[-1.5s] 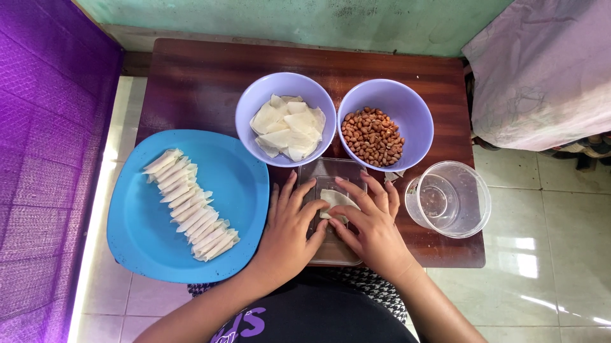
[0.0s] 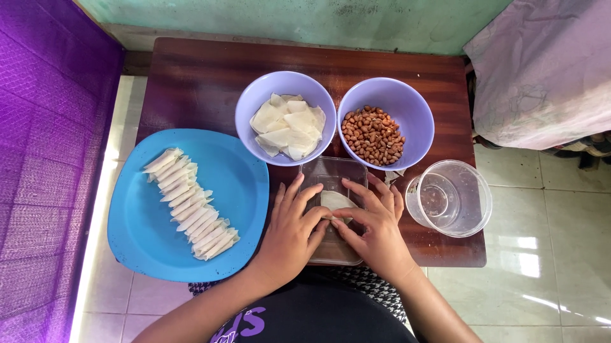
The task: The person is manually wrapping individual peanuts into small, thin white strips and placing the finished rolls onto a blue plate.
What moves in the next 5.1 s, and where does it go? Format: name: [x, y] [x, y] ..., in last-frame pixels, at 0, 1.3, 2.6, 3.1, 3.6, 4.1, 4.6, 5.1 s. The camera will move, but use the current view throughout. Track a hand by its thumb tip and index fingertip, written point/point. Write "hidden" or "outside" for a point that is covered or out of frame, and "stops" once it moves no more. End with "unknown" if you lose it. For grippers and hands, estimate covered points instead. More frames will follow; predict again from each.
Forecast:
right hand: [334, 221]/[333, 217] [336, 217]/[334, 207] [336, 219]/[337, 215] [334, 220]/[334, 212] [335, 216]/[331, 209] [337, 217]/[335, 211] [429, 224]/[424, 211] [418, 219]/[424, 205]

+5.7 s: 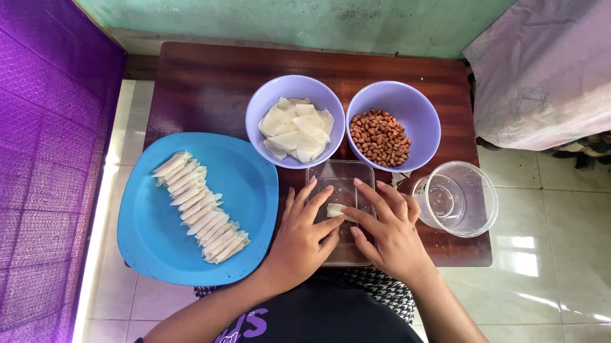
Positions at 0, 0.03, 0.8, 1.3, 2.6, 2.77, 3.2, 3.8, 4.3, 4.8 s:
white pastry wrapper roll: [338, 211] [338, 211] [343, 212] [335, 209] [342, 213] [343, 215] [349, 222] [350, 240] [345, 243] [317, 247]
left hand: [337, 228]/[344, 218] [337, 228]/[344, 217] [335, 227]/[344, 218] [335, 225]/[342, 215] [339, 218]/[338, 210] [338, 219]/[338, 211] [346, 225]/[347, 216] [356, 245]/[352, 242] [351, 249]/[355, 240] [319, 255]/[317, 241]
right hand: [353, 228]/[344, 213] [352, 228]/[343, 212] [361, 232]/[350, 212] [345, 227]/[338, 210] [351, 220]/[348, 210] [351, 220]/[349, 211] [355, 227]/[353, 221] [361, 247]/[357, 232] [356, 255]/[354, 239] [328, 254]/[320, 239]

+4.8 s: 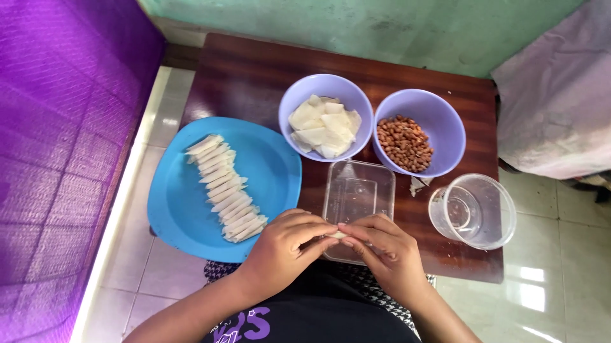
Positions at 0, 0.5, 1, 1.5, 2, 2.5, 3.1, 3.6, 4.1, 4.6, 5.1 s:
white pastry wrapper roll: [337, 234] [267, 239] [241, 237] [248, 237] [246, 236] [247, 236] [255, 228] stops
left hand: [338, 242]/[338, 228] [266, 245]/[261, 239] [241, 243]/[241, 237] [247, 242]/[242, 241] [245, 242]/[238, 243] [242, 244]/[238, 244] [253, 210]/[251, 208] [316, 124]/[315, 120] [321, 131]/[320, 136] [329, 139]/[323, 120] [309, 128]/[311, 116]
right hand: [346, 242]/[340, 227] [273, 245]/[268, 232] [246, 240]/[241, 234] [252, 237]/[252, 233] [251, 235]/[250, 233] [253, 235]/[253, 231] [355, 196]/[348, 182] [358, 133]/[346, 117] [339, 144]/[344, 126] [336, 150]/[335, 122] [345, 134]/[342, 119]

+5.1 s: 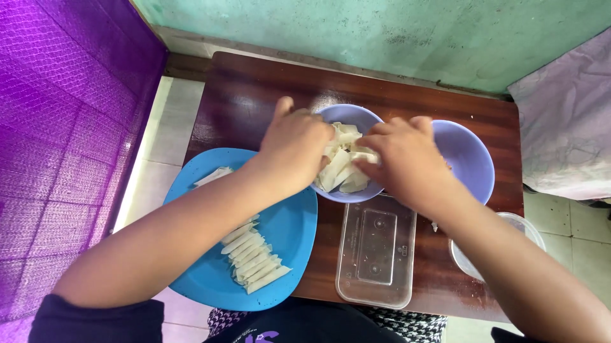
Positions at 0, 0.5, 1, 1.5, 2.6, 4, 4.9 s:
thin white wrapper strip: hidden [358, 148] [368, 203] [387, 246] [373, 269] [378, 254] [378, 255]
left hand: [323, 158]/[325, 145] [356, 129]/[362, 125] [370, 211]/[378, 188] [378, 272]/[381, 268] [372, 306]/[359, 296] [407, 171]/[407, 175] [374, 300]/[386, 279]
right hand: [363, 166]/[360, 149] [367, 161]/[368, 151] [384, 210]/[378, 188] [407, 254]/[401, 251] [386, 277]/[379, 272] [432, 188]/[428, 181] [391, 286]/[392, 273]

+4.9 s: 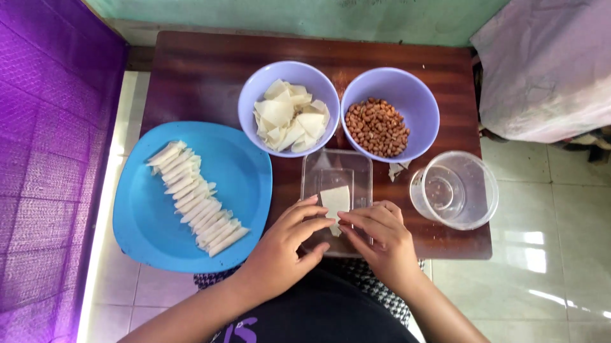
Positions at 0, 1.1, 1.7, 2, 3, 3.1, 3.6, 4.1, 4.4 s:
left hand: [326, 244]/[335, 222] [332, 231]/[330, 230] [334, 229]/[331, 227] [333, 231]/[333, 229] [333, 225]/[330, 218] stops

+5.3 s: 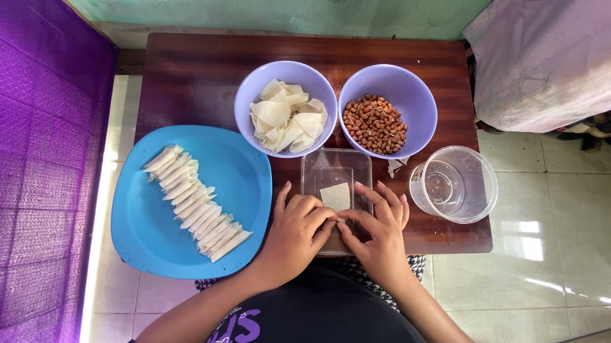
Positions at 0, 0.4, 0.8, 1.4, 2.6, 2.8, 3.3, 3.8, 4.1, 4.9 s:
left hand: [332, 220]/[332, 219] [331, 222]/[333, 213] [333, 222]/[335, 212] [330, 224]/[333, 218] [336, 219]/[333, 215] [335, 219]/[332, 215] [335, 222]/[332, 214] [336, 219]/[333, 209] [335, 218]/[333, 208] [338, 224]/[340, 201]

